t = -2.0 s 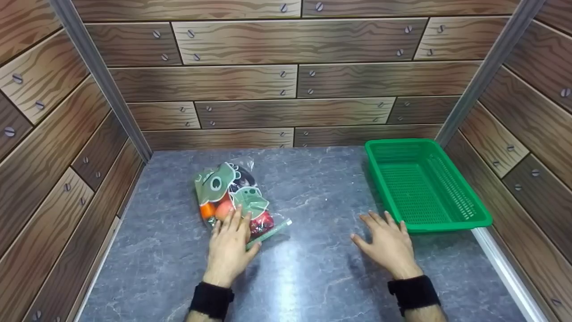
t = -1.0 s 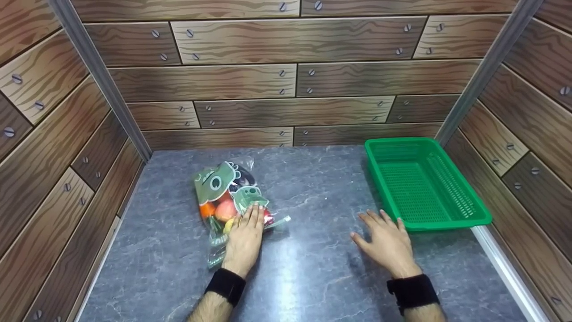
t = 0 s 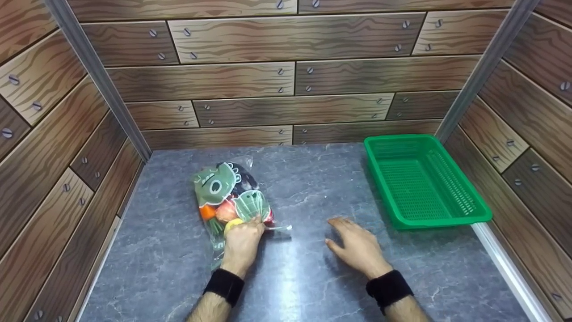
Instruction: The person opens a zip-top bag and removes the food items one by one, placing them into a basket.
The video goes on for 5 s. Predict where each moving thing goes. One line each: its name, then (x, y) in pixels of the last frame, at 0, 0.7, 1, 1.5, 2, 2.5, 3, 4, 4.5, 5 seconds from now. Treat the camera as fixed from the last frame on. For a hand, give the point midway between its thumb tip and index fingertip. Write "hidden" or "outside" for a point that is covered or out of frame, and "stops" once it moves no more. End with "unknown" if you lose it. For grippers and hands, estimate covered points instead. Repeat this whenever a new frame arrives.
clear zip-top bag with green print: (234, 203) (240, 204) (245, 205) (253, 206) (270, 196) (282, 197) (285, 194) (286, 200) (289, 200) (287, 212)
red bell pepper: (269, 217) (278, 216) (282, 216) (285, 216) (281, 213) (291, 200) (290, 194) (289, 201) (291, 200) (303, 212)
yellow-red peach: (232, 224) hidden hidden hidden hidden (265, 204) (263, 191) (265, 193) (266, 192) (271, 225)
left hand: (270, 226) (279, 227) (285, 229) (290, 228) (279, 208) (273, 190) (272, 182) (277, 184) (279, 183) (287, 189)
right hand: (335, 233) (308, 226) (306, 224) (308, 216) (314, 205) (321, 187) (324, 178) (340, 183) (339, 191) (333, 191)

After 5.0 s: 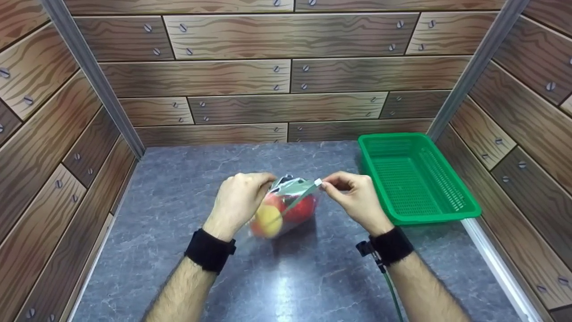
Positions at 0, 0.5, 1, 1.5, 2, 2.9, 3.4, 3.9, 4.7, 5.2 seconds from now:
clear zip-top bag with green print: (283, 207) (291, 210) (294, 210) (294, 203) (294, 199) (291, 188) (292, 188) (292, 189) (303, 208) (303, 201)
red bell pepper: (299, 207) (298, 208) (301, 208) (301, 201) (300, 198) (303, 188) (305, 188) (306, 192) (320, 207) (320, 207)
yellow-red peach: (267, 221) (270, 226) (273, 227) (275, 218) (275, 209) (273, 185) (275, 184) (275, 188) (303, 230) (303, 230)
left hand: (283, 186) (315, 187) (321, 187) (310, 190) (297, 190) (262, 177) (258, 178) (259, 183) (289, 207) (324, 222)
right hand: (329, 187) (323, 187) (325, 187) (336, 180) (342, 177) (354, 172) (358, 173) (356, 174) (353, 178) (354, 178)

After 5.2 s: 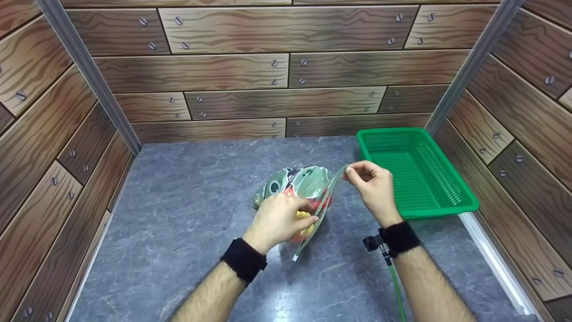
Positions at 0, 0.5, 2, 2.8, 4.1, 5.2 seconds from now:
clear zip-top bag with green print: (302, 197) (309, 204) (284, 208) (276, 211) (272, 208) (270, 206)
red bell pepper: (320, 204) (320, 204) (320, 204) (320, 204) (320, 204) (284, 202)
left hand: (323, 217) (314, 206) (293, 195) (289, 195) (283, 182) (282, 187)
right hand: (353, 173) (356, 176) (311, 200) (315, 197) (300, 211) (298, 209)

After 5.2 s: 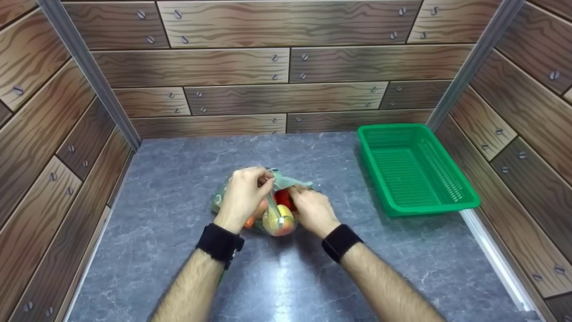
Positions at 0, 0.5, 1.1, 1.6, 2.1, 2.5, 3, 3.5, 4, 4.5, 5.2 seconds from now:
red bell pepper: (284, 199) (283, 199) (284, 195) (290, 193) (304, 182) (318, 173) (344, 162) (370, 162) (393, 167) (400, 178) (397, 191)
right hand: (298, 205) (301, 205) (299, 198) (304, 197) (317, 187) (330, 178) (356, 170) (381, 168) (403, 174) (409, 184) (404, 198)

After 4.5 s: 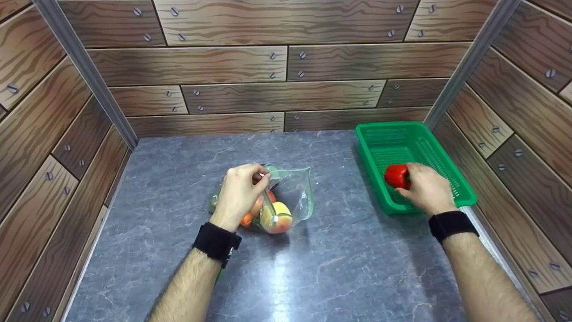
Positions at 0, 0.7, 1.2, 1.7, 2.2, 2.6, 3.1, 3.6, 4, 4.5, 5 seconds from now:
red bell pepper: (398, 176) (395, 188) (382, 200) (374, 207) (376, 208) (384, 210) (398, 212) stops
green plastic basket: (413, 167) (412, 167) (401, 175) (395, 179) stops
right hand: (407, 182) (402, 196) (389, 209) (381, 216) (378, 207) (380, 206) (365, 192) (351, 185) (337, 186) (317, 194) (308, 198)

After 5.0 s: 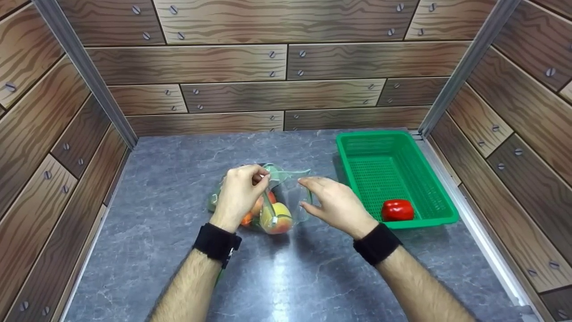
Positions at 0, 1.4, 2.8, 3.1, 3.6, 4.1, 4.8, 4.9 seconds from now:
yellow-red peach: (276, 218) (272, 221) (279, 217) (282, 214) (284, 210) (289, 203) (300, 192) (302, 190)
right hand: (307, 197) (289, 219) (291, 222) (289, 220) (296, 213) (300, 208) (313, 197) (316, 194)

